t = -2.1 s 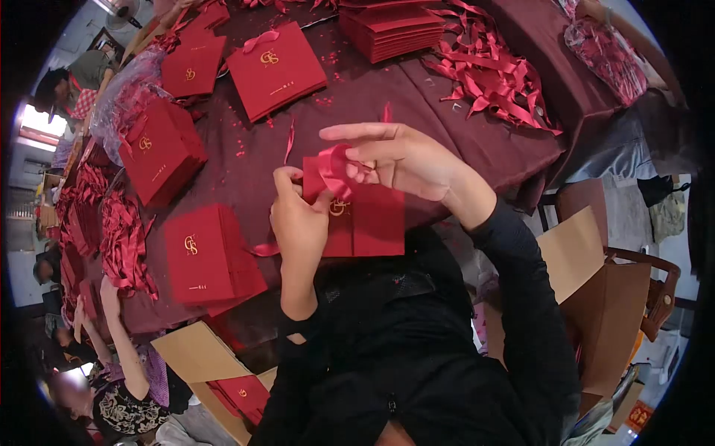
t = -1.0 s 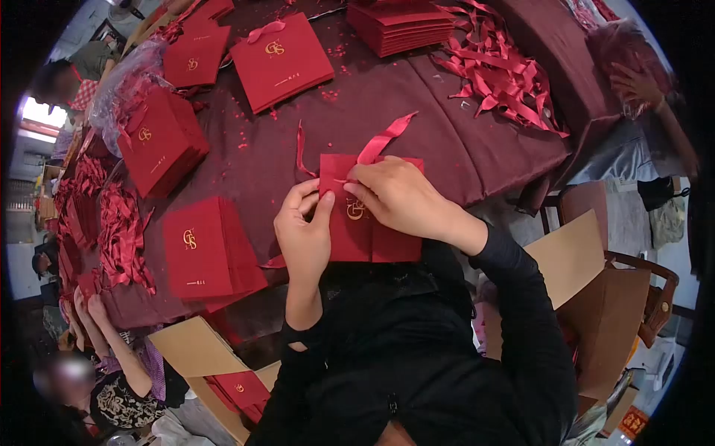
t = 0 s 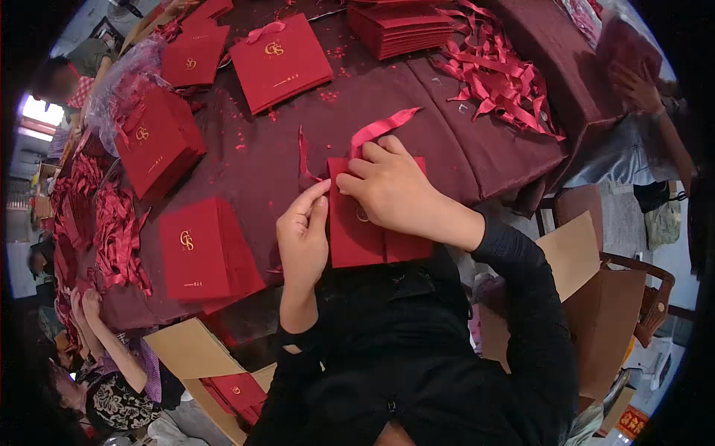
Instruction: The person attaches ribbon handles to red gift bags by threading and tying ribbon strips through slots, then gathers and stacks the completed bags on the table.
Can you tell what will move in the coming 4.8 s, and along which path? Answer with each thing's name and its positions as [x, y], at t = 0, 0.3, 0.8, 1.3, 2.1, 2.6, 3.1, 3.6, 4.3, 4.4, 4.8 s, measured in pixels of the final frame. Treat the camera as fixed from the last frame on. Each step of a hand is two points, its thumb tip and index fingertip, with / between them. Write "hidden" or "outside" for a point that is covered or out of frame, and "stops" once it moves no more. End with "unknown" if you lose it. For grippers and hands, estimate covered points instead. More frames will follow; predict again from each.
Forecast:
red gift bag with gold logo: [378, 215] [384, 215] [382, 215] [381, 213] [377, 192] [383, 191] [383, 191] [383, 195] [389, 188] stops
red satin ribbon: [369, 133] [365, 133] [347, 185] [349, 185] [387, 217] [376, 186] [375, 186] [374, 188] [377, 179] [381, 178] [383, 179]
left hand: [321, 197]/[322, 179] [329, 192]/[330, 181] [260, 170]/[259, 165] [322, 227]/[306, 210] [341, 229]/[318, 227] [333, 232]/[330, 215] [337, 235]/[333, 217] [338, 237]/[332, 219] [347, 236]/[348, 218] [356, 235]/[356, 218] [352, 231]/[353, 223]
right hand: [358, 199]/[350, 186] [357, 204]/[357, 185] [351, 193]/[371, 174] [352, 192]/[373, 175] [438, 287]/[438, 280] [357, 230]/[356, 222] [355, 222]/[359, 214] [357, 223]/[359, 217] [371, 220]/[373, 205] [377, 221]/[379, 209] [370, 235]/[378, 198]

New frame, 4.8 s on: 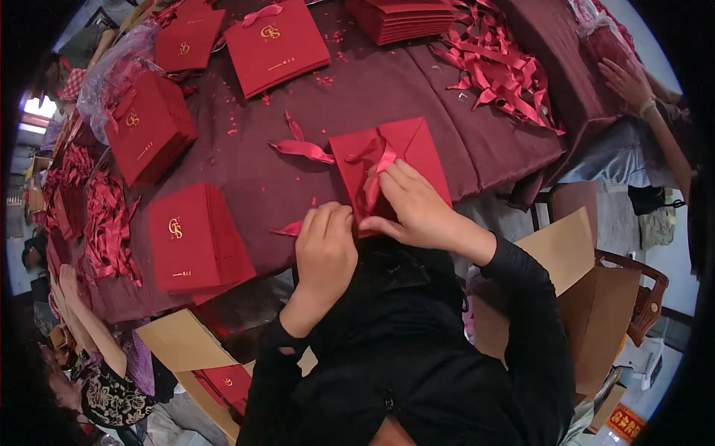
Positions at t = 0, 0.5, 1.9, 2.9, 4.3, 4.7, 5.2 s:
red gift bag with gold logo: [391, 176] [396, 178] [269, 43] stops
red satin ribbon: [380, 166] [357, 193] [258, 15] stops
red gift bag with gold logo: [182, 237] [182, 237] [182, 237] [182, 237] [242, 194] [357, 194] [358, 194]
left hand: [347, 219]/[347, 211] [257, 247]/[252, 245] [307, 86]/[285, 58] [312, 74]/[281, 46] [356, 247]/[348, 211] [345, 185]/[301, 158] [341, 183]/[296, 158]
right hand: [365, 224]/[375, 186] [401, 230]/[379, 199] [287, 17]/[309, 11] outside [258, 167]/[250, 150] [387, 115]/[383, 92] [465, 81]/[473, 71]

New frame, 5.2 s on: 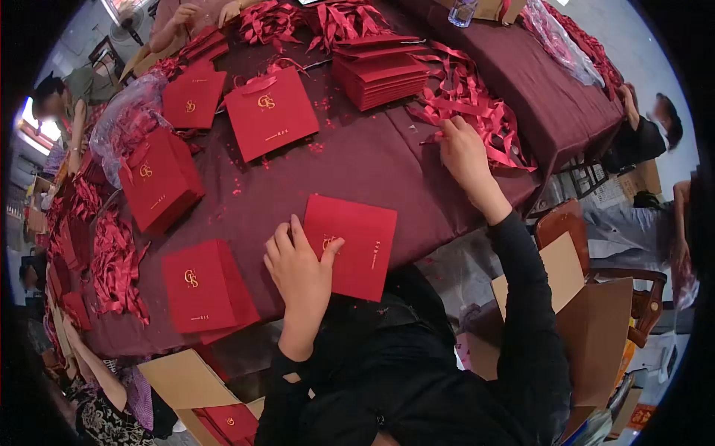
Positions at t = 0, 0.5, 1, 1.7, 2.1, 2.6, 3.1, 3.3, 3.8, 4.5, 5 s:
red gift bag with gold logo: [347, 248] [344, 251] [342, 250] [341, 247] [341, 247] [342, 250] [350, 245] [364, 247] [357, 246] [358, 238] [342, 217]
red satin ribbon: hidden hidden [467, 93] [441, 279] [316, 221] [314, 225] [323, 216] [334, 221] [305, 219] [345, 229] [345, 211]
left hand: [332, 238]/[294, 218] [328, 242]/[300, 225] [315, 236]/[306, 221] [303, 230]/[301, 214] [303, 231]/[301, 218] [304, 232]/[300, 217] [304, 234]/[303, 216] [321, 235]/[325, 220] [247, 218]/[251, 212] [326, 261]/[308, 258] [312, 253]/[312, 252]
right hand: [438, 137]/[444, 127] [432, 145]/[428, 134] [491, 25]/[491, 18] [364, 231]/[361, 203] [320, 228]/[322, 221] [313, 223]/[316, 221] [323, 220]/[332, 211] [332, 229]/[338, 218] [335, 234]/[344, 224] [373, 264]/[380, 254] [352, 257]/[345, 250]

